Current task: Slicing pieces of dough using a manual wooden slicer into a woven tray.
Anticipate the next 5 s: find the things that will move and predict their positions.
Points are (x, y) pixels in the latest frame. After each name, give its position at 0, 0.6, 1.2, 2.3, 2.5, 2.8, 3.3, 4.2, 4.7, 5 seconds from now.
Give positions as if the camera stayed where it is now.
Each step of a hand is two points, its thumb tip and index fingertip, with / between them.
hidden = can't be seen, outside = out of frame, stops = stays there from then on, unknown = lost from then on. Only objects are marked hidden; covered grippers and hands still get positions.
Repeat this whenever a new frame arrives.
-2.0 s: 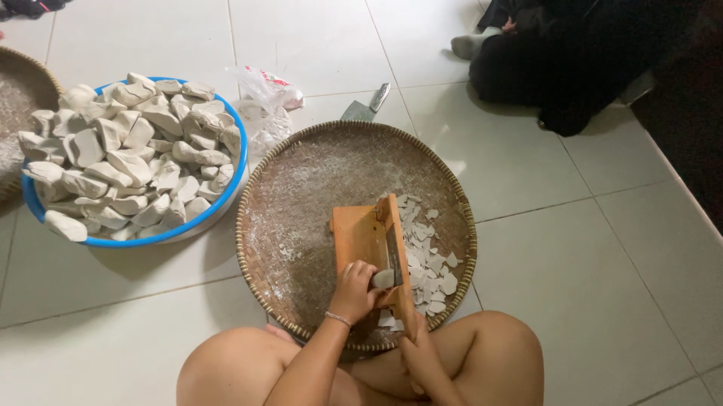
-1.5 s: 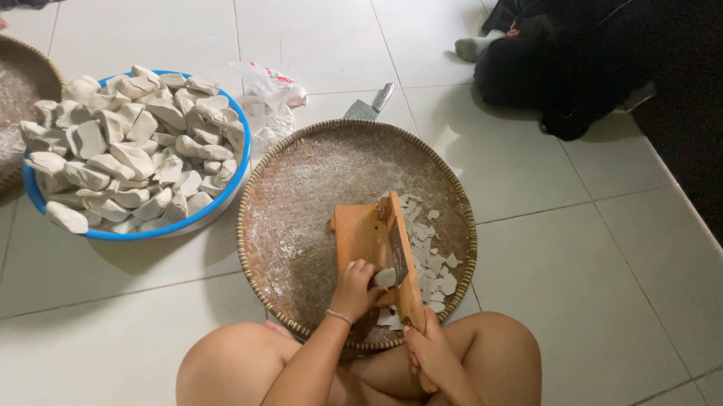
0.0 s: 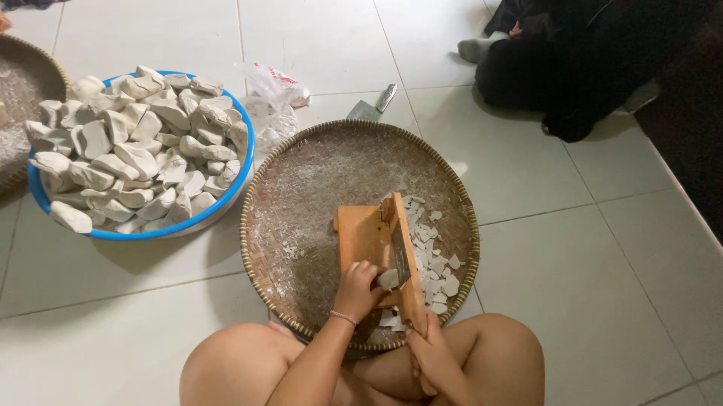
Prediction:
right hand: (409, 329)/(411, 316) (407, 341)/(407, 320) (408, 328)/(410, 314) (410, 329)/(409, 319) (410, 331)/(411, 319) (409, 335)/(412, 321) (408, 347)/(410, 322) (409, 329)/(412, 318) (409, 340)/(411, 318) (406, 344)/(407, 318)

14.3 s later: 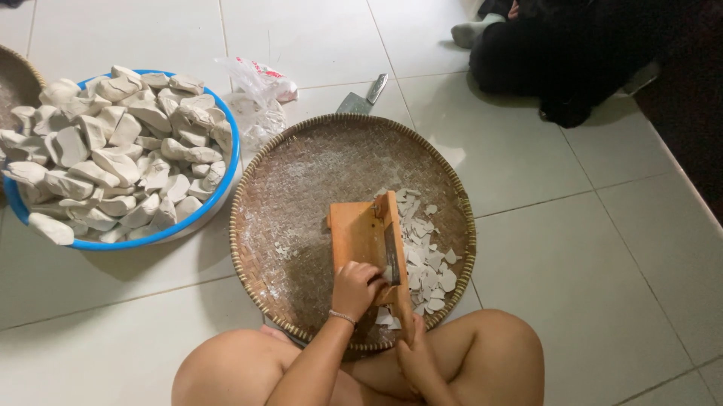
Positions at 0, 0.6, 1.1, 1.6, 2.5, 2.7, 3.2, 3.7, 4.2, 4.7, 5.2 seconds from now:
right hand: (405, 345)/(406, 319) (404, 331)/(405, 315) (403, 334)/(407, 318) (399, 342)/(404, 315) (402, 335)/(406, 321) (404, 342)/(405, 320) (400, 341)/(403, 319) (404, 332)/(404, 319) (402, 336)/(404, 320) (402, 342)/(403, 318) (400, 333)/(403, 321)

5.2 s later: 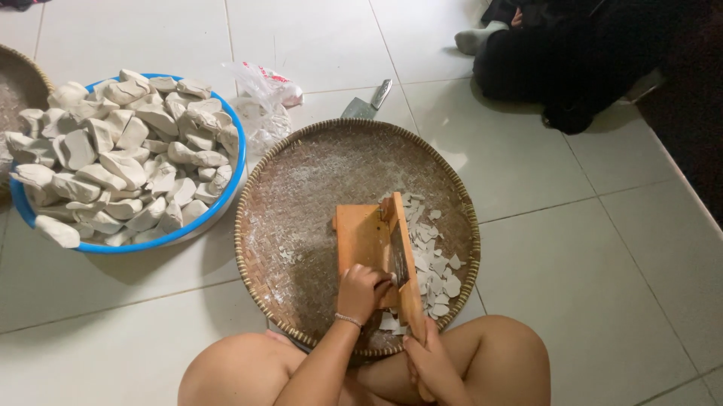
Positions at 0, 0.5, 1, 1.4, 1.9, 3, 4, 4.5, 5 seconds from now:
left hand: (393, 282)/(389, 279) (390, 281)/(381, 286) (392, 282)/(382, 287) (392, 283)/(381, 287) (392, 283)/(388, 283) (390, 283)/(382, 286) (385, 286)/(385, 281) (398, 271)/(400, 263) (379, 292)/(377, 277)
right hand: (405, 338)/(408, 325) (406, 344)/(408, 324) (407, 347)/(406, 325) (404, 342)/(406, 326) (406, 338)/(409, 329) (406, 346)/(407, 324) (396, 352)/(398, 327) (391, 347)/(398, 324) (424, 310)/(423, 292)

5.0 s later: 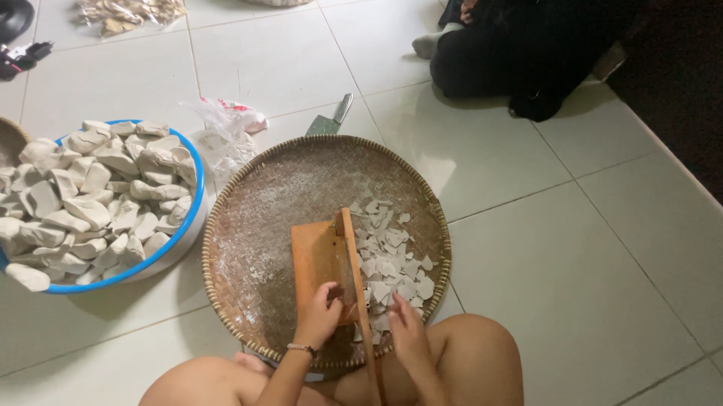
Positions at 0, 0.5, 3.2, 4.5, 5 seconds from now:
pale dough piece: hidden hidden (56, 218) (286, 240) (331, 278)
left hand: (339, 298)/(339, 284) (337, 298)/(341, 290) (64, 215)/(64, 210) (289, 249)/(286, 245) (331, 285)/(331, 289)
right hand: (386, 311)/(388, 294) (363, 297)/(364, 296) (384, 301)/(385, 300) unknown

